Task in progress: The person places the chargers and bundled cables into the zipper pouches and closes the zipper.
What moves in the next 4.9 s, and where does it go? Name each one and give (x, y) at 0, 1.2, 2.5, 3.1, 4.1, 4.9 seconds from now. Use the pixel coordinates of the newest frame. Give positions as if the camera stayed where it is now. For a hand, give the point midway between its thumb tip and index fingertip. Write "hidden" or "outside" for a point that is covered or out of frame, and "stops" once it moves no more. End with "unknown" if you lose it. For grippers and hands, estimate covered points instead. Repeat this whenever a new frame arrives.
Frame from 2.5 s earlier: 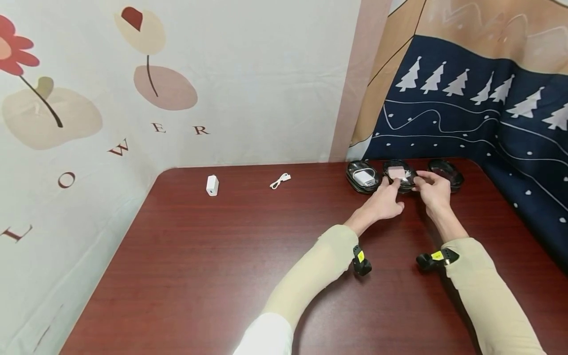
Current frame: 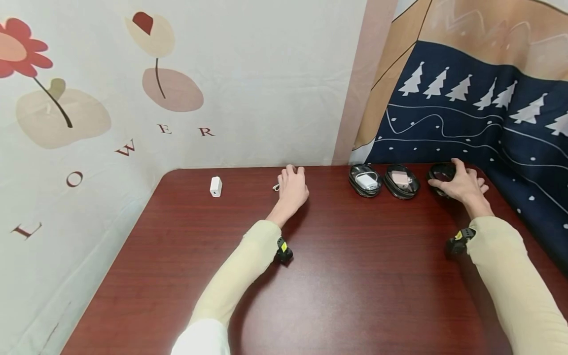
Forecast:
bundled white cable: (278, 185) (285, 184) (307, 182) (320, 186) (338, 192) (335, 196)
clear zipper pouch with black trim: (445, 178) (448, 181) hidden (400, 179) (349, 196) (339, 198)
left hand: (295, 178) (275, 187) (301, 180) (313, 183) (331, 186) (327, 194)
right hand: (438, 169) (449, 178) unknown

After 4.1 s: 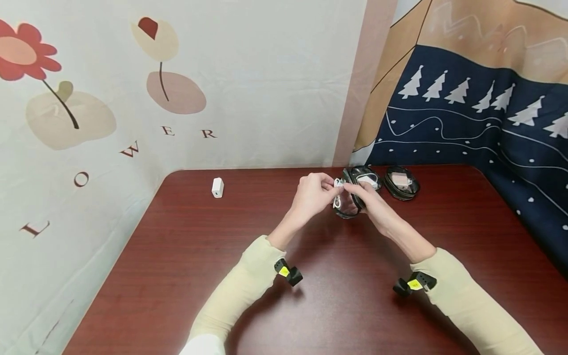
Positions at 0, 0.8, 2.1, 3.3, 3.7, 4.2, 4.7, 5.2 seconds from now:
bundled white cable: (337, 192) (335, 196) (347, 193) (352, 194) (350, 196) (348, 197) (344, 197) (341, 196)
white charger: (217, 187) (217, 187) (217, 187) hidden (220, 185) (216, 186) (229, 185) (250, 185)
left hand: (331, 187) (327, 194) (282, 176) (222, 178) (215, 184) (211, 186) (224, 184) (244, 185)
right hand: (337, 186) (334, 184) (345, 179) (351, 178) (349, 181) (348, 183) (343, 183) (341, 182)

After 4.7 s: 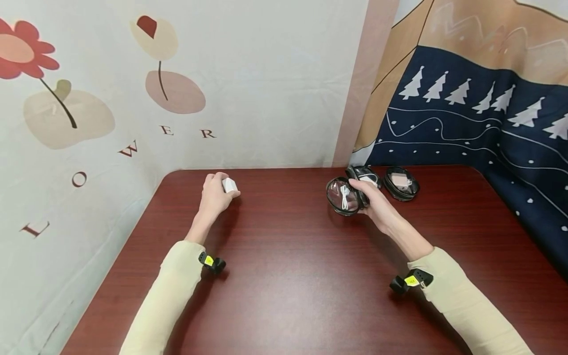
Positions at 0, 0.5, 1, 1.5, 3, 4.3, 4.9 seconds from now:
bundled white cable: (344, 197) (342, 196) (339, 197) (333, 200) hidden hidden hidden
white charger: (229, 185) (250, 185) (276, 188) (302, 195) (327, 198) (326, 206) (332, 204)
clear zipper pouch with black trim: (344, 195) (342, 194) (339, 195) (333, 198) (330, 201) stops
left hand: (224, 184) (244, 185) (270, 189) (296, 194) (318, 199) (309, 191) (313, 194)
right hand: (344, 183) (342, 183) (338, 183) (332, 184) (324, 186) (323, 190) (316, 201)

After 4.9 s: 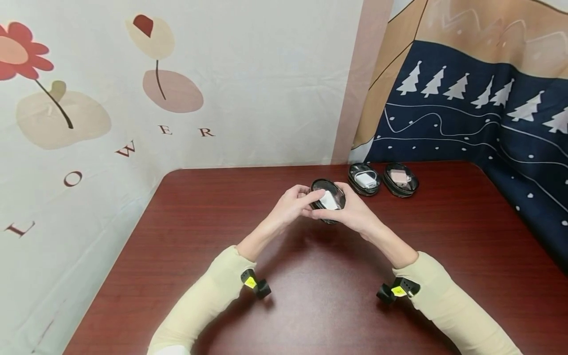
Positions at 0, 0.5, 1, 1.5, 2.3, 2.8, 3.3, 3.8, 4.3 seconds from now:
white charger: (328, 201) (326, 206) (324, 207) (313, 200) (309, 196) (315, 188) (324, 188) (321, 183) (319, 185)
clear zipper pouch with black trim: (328, 199) (323, 201) (322, 202) (315, 197) (309, 192) (312, 185) (319, 186) (315, 183) (315, 190)
left hand: (311, 192) (316, 202) (314, 203) (306, 195) (300, 189) (303, 183) (311, 183) (307, 182) (310, 194)
right hand: (314, 198) (309, 203) (310, 202) (328, 199) (332, 205) (323, 209) (313, 210) (323, 204) (333, 191)

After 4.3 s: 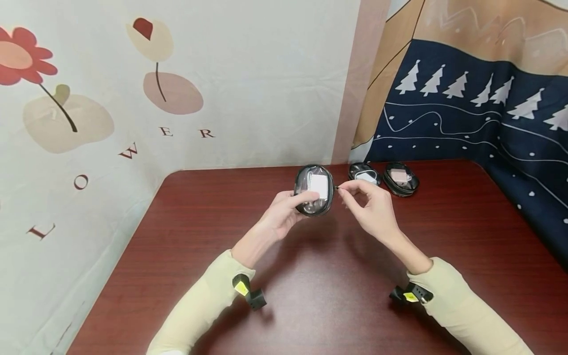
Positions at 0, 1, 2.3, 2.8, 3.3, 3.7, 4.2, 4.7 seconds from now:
white charger: (318, 185) (316, 186) (306, 186) (306, 188) (304, 183) (305, 183) (304, 181) (308, 176)
left hand: (310, 194) (312, 193) (303, 193) (299, 192) (298, 186) (298, 186) (299, 183) (304, 178)
right hand: (332, 191) (333, 190) (338, 195) (337, 195) (334, 202) (326, 207) (318, 206) (316, 202)

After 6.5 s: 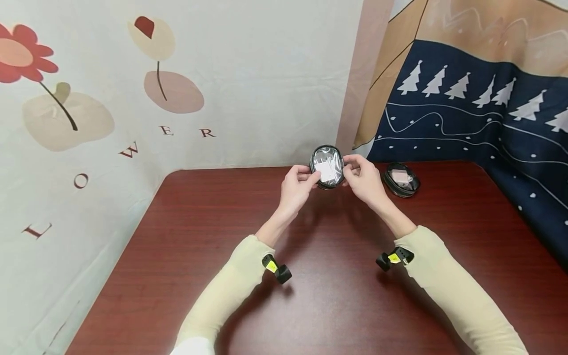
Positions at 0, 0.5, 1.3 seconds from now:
white charger: (326, 172) (329, 175) (329, 185)
clear zipper pouch with black trim: (327, 167) (330, 171) (330, 182)
left hand: (309, 172) (315, 176) (318, 189)

